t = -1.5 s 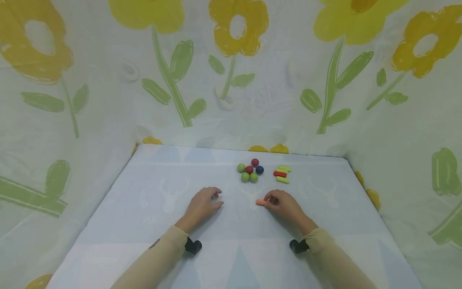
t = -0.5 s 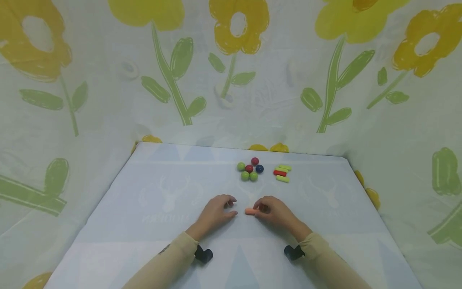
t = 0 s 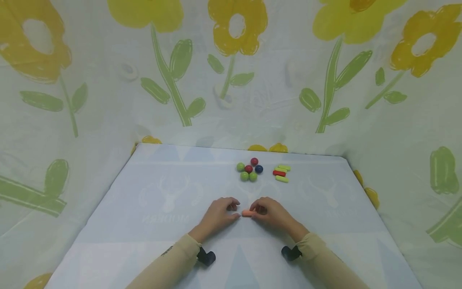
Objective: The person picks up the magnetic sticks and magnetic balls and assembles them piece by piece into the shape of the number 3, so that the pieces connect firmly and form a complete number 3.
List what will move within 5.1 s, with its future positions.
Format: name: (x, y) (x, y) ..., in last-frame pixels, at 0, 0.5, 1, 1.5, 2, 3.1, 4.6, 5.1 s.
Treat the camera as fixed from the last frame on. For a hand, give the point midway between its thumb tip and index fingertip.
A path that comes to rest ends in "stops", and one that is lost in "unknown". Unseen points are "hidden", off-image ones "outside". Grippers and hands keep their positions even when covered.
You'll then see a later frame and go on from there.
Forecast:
green magnetic ball: (253, 177) (253, 177) (253, 177) (253, 177) (253, 177) (253, 177) (254, 182) (256, 191)
right hand: (250, 215) (247, 215) (248, 215) (249, 215) (251, 211) (260, 185) (252, 182) (255, 192)

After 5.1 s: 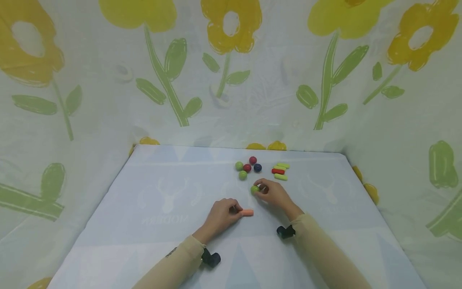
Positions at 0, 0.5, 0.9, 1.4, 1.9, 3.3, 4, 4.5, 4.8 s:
green magnetic ball: (255, 189) (257, 198) (258, 203) (259, 206) stops
left hand: (242, 214) (242, 214) (242, 214) (241, 211) (242, 210) (239, 207) (236, 201) (236, 189) (236, 182)
right hand: (253, 191) (256, 200) (257, 204) (258, 206) stops

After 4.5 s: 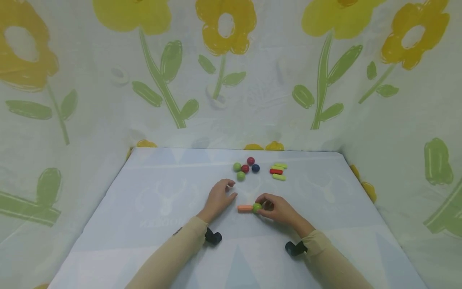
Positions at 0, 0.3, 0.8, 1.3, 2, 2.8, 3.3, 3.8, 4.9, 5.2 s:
green magnetic ball: (240, 176) (240, 176) (240, 176) (241, 175) (241, 175) (238, 183) (236, 191) (234, 198) (234, 206) (233, 206)
left hand: (234, 190) (234, 183) (236, 178) (239, 175) (241, 176) (238, 185) (236, 192) (233, 199) (233, 206) (233, 206)

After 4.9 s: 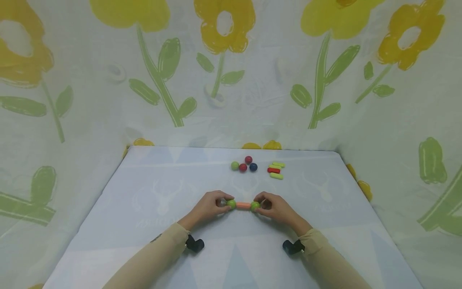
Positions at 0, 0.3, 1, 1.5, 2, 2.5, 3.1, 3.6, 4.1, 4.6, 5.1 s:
left hand: (231, 205) (231, 205) (231, 206) (231, 205) (239, 204) (248, 204) (253, 205) stops
right hand: (253, 208) (253, 207) (254, 207) (254, 206) (255, 206) (255, 206) (256, 205) (256, 205) (264, 192) (275, 179) (274, 179)

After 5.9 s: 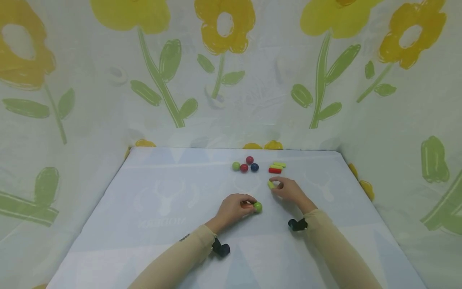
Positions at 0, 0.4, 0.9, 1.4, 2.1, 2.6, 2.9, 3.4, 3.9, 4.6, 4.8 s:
yellow-green magnetic stick: (272, 185) (270, 189) (264, 191) (259, 193) stops
right hand: (271, 187) (268, 191) (263, 192) (258, 192) (256, 193) (256, 193) (256, 193) (256, 193) (260, 185) (258, 170) (256, 168)

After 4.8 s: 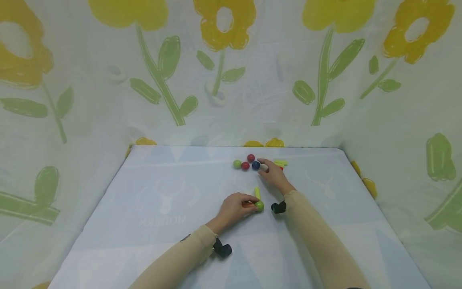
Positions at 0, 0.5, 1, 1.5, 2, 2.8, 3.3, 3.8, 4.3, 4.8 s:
dark blue magnetic ball: (256, 165) (255, 170) (256, 174) (256, 182) (256, 184) stops
right hand: (257, 167) (255, 170) (255, 174) (256, 181) (257, 183) (256, 184) (256, 185) (256, 185) (262, 179) (275, 170)

